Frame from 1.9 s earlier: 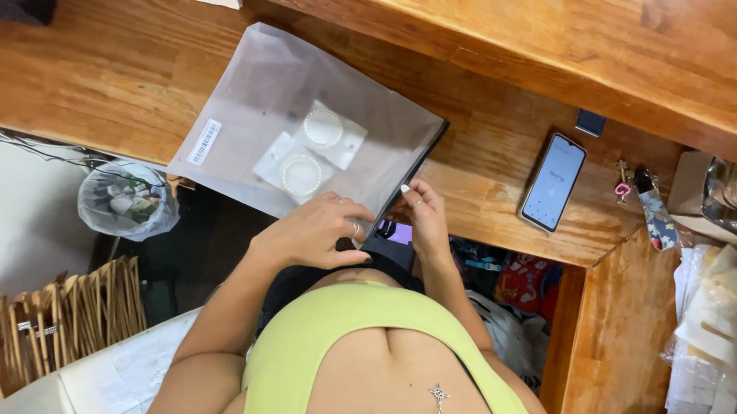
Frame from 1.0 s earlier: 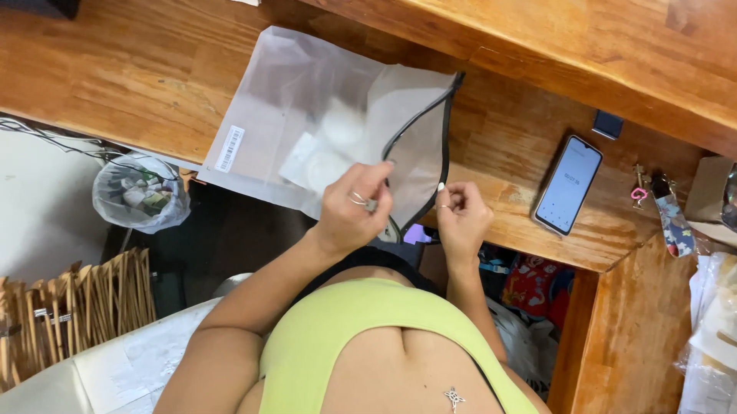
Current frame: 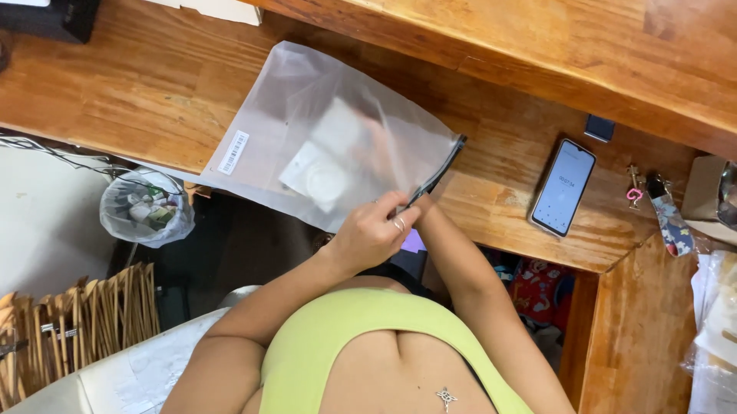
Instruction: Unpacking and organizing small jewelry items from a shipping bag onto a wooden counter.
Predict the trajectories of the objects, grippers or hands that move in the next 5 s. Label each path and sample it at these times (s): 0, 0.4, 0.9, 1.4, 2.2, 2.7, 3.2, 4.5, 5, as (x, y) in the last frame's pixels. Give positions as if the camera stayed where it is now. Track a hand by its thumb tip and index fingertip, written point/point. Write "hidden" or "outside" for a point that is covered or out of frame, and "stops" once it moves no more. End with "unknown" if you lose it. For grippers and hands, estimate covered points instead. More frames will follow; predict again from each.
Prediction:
translucent zip bag: (328, 138) (336, 138) (337, 138) (330, 135) (312, 134) (319, 136) (317, 132) (320, 129) (321, 122)
packaged pearl bracelet: (346, 130) (415, 181) (489, 151) (478, 122) stops
packaged pearl bracelet: (317, 176) (317, 176) (317, 176) (317, 176) (317, 176) (353, 161) (487, 170) (474, 161) (474, 161)
left hand: (407, 213)/(418, 209) (391, 187)/(402, 172) (386, 197)/(401, 172) (389, 202)/(405, 169) (397, 201)/(419, 174) (371, 186)/(395, 160) (376, 183)/(400, 164) (384, 184)/(401, 163) (380, 188)/(401, 150)
right hand: (358, 152)/(367, 117) (418, 183)/(426, 164) (505, 169)/(512, 162) (480, 174)/(468, 169) (378, 175)/(376, 167) (388, 179)/(387, 174) (491, 188)/(520, 174) (509, 182)/(508, 185) (465, 173)/(526, 163)

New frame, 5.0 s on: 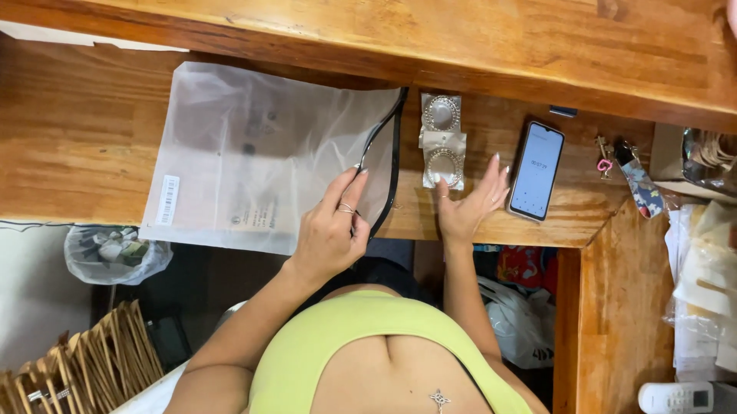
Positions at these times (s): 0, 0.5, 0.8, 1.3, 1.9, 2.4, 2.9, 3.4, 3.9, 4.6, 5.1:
packaged pearl bracelet: (441, 115) (441, 115) (441, 115) (441, 115) (441, 115) (441, 115) (441, 115) (446, 121) (465, 134) (406, 206) (320, 176)
packaged pearl bracelet: (443, 161) (443, 161) (442, 161) (453, 174) (354, 177) (252, 165) stops
left hand: (351, 214)/(365, 175) (373, 218)/(369, 181) (371, 218)/(371, 181) (358, 218)/(373, 182) (372, 228)/(394, 191) (371, 228)/(392, 192) (358, 208)/(367, 195) (355, 205)/(366, 191) (358, 209)/(373, 193) (358, 217)/(377, 194) (371, 232)/(395, 210)
right hand: (437, 174)/(496, 157) (452, 174)/(479, 164) (422, 175)/(473, 153) (454, 182)/(497, 166) (385, 165)/(375, 163) (321, 166)/(327, 146) (451, 143)/(454, 133) (426, 145)/(445, 119) (494, 144)/(495, 132) (422, 207)/(418, 207) (365, 178)/(360, 174)

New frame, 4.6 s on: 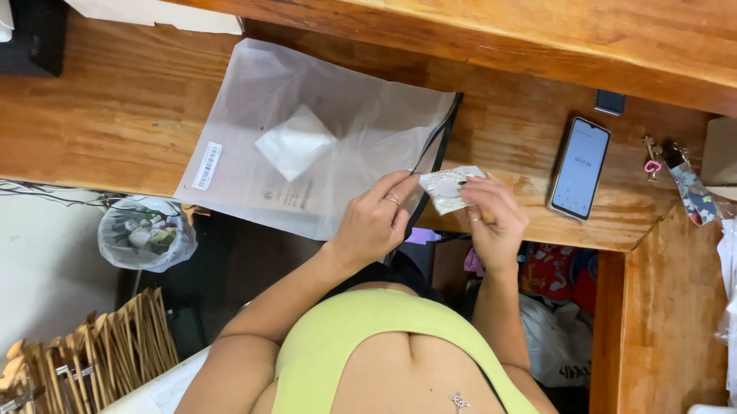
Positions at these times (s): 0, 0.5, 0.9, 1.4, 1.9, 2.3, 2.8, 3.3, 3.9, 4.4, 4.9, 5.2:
packaged pearl bracelet: (451, 189) (362, 159) (355, 147) (363, 135) stops
left hand: (398, 202)/(420, 178) (411, 217)/(438, 195) (409, 218)/(435, 197) (405, 210)/(423, 201) (410, 216)/(428, 194) (422, 148)/(429, 135) (426, 61)/(427, 74) (438, 88)/(434, 90) (431, 60)/(430, 63) (428, 228)/(395, 212) (407, 272)/(389, 252) (402, 265)/(385, 259)
right hand: (462, 196)/(458, 195) (402, 167)/(398, 163) (394, 171)/(388, 148) (467, 181)/(469, 165) (479, 155)/(480, 145) (451, 110)/(453, 105) (444, 122)/(444, 126) (441, 126)/(442, 124) (407, 238)/(413, 243) (416, 227)/(420, 220) (406, 245)/(405, 239) (403, 247)/(401, 240)

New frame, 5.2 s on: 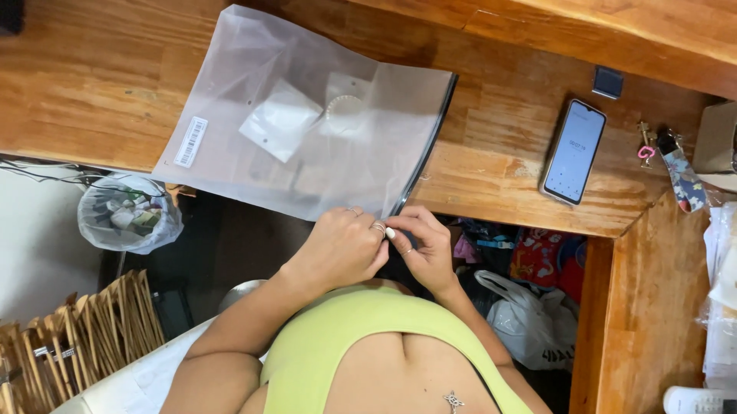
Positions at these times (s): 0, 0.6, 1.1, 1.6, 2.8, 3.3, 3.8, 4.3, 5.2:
packaged pearl bracelet: (346, 107) (346, 107) (346, 107) (346, 107) (346, 107) (346, 107) (346, 107) (346, 107) (390, 147)
left hand: (387, 246)/(370, 240) (377, 236)/(354, 239) (374, 239)/(349, 243) (372, 217)/(370, 218) (377, 227)/(373, 219) (381, 204)/(376, 209) (381, 195)/(379, 193) (409, 210)/(427, 189) (373, 170)/(393, 142)
right hand: (389, 228)/(386, 221) (405, 191)/(397, 190) (449, 118)/(440, 115) (462, 92)/(461, 84) (410, 178)/(433, 146) (411, 185)/(433, 152) (415, 179)/(441, 152) (385, 171)/(387, 170) (408, 174)/(394, 165)

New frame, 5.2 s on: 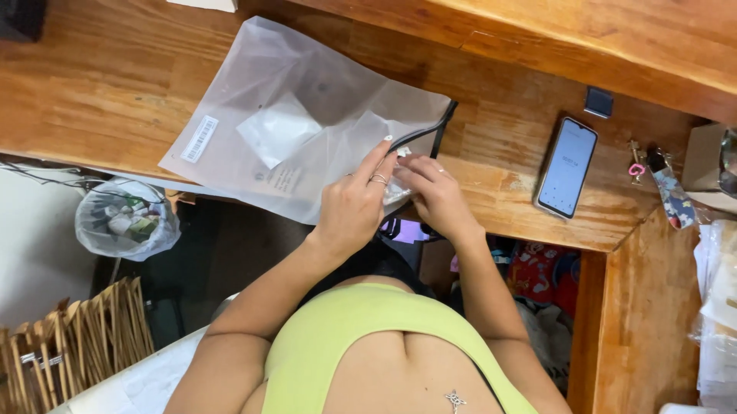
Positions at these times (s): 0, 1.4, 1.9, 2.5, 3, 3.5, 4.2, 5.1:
packaged pearl bracelet: (389, 159) (467, 125) stops
packaged pearl bracelet: (279, 130) (279, 130) (279, 130) (283, 142) (305, 151) (371, 155) (496, 150) (507, 127)
left hand: (373, 179)/(393, 154) (383, 196)/(400, 158) (403, 213)/(425, 168) (385, 201)/(401, 155) (403, 216)/(426, 177) (378, 198)/(397, 154) (371, 193)/(388, 148) (367, 190)/(387, 155)
right hand: (405, 185)/(393, 177) (490, 172)/(485, 162) (345, 160)/(333, 130) (320, 145)/(302, 132) (326, 164)/(313, 159) (378, 170)/(377, 171) (500, 181)/(506, 171) (534, 143)/(536, 132)

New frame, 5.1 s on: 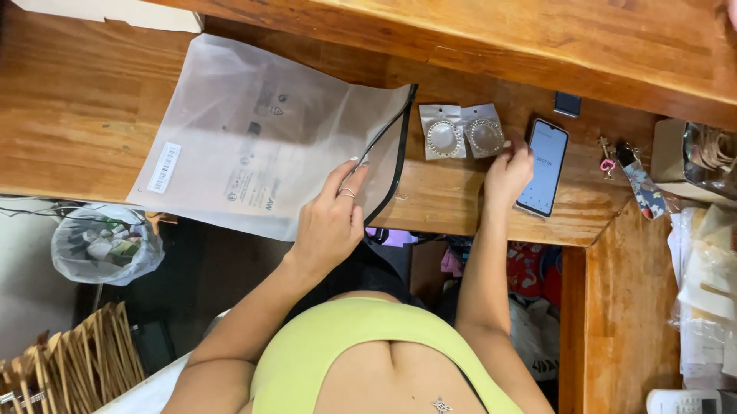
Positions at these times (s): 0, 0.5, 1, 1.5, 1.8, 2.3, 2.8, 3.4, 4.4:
translucent zip bag: (274, 140) (275, 141) (277, 140) (282, 142) (284, 142) (293, 149) (291, 151) (295, 147) (297, 145)
packaged pearl bracelet: (442, 132) (427, 133) (430, 138) (440, 163) (421, 170) (375, 158) (317, 144) (306, 124) (306, 124)
packaged pearl bracelet: (484, 131) (481, 129) (481, 129) (481, 129) (481, 129) (481, 129) (481, 129) (481, 129) (462, 154)
left hand: (347, 204)/(364, 168) (359, 200)/(375, 168) (358, 194)/(379, 176) (372, 208)/(384, 168) (371, 212)/(390, 169) (386, 226)/(409, 183) (390, 234)/(414, 196) (376, 220)/(397, 182) (370, 216)/(391, 181)
right hand: (511, 145)/(513, 134) (406, 167)/(429, 140) (416, 163)/(450, 135) (459, 187)/(492, 157) (435, 191)/(452, 171) (408, 176)/(407, 163) (349, 159)/(365, 126) (465, 154)/(467, 143) (451, 172)/(491, 148)

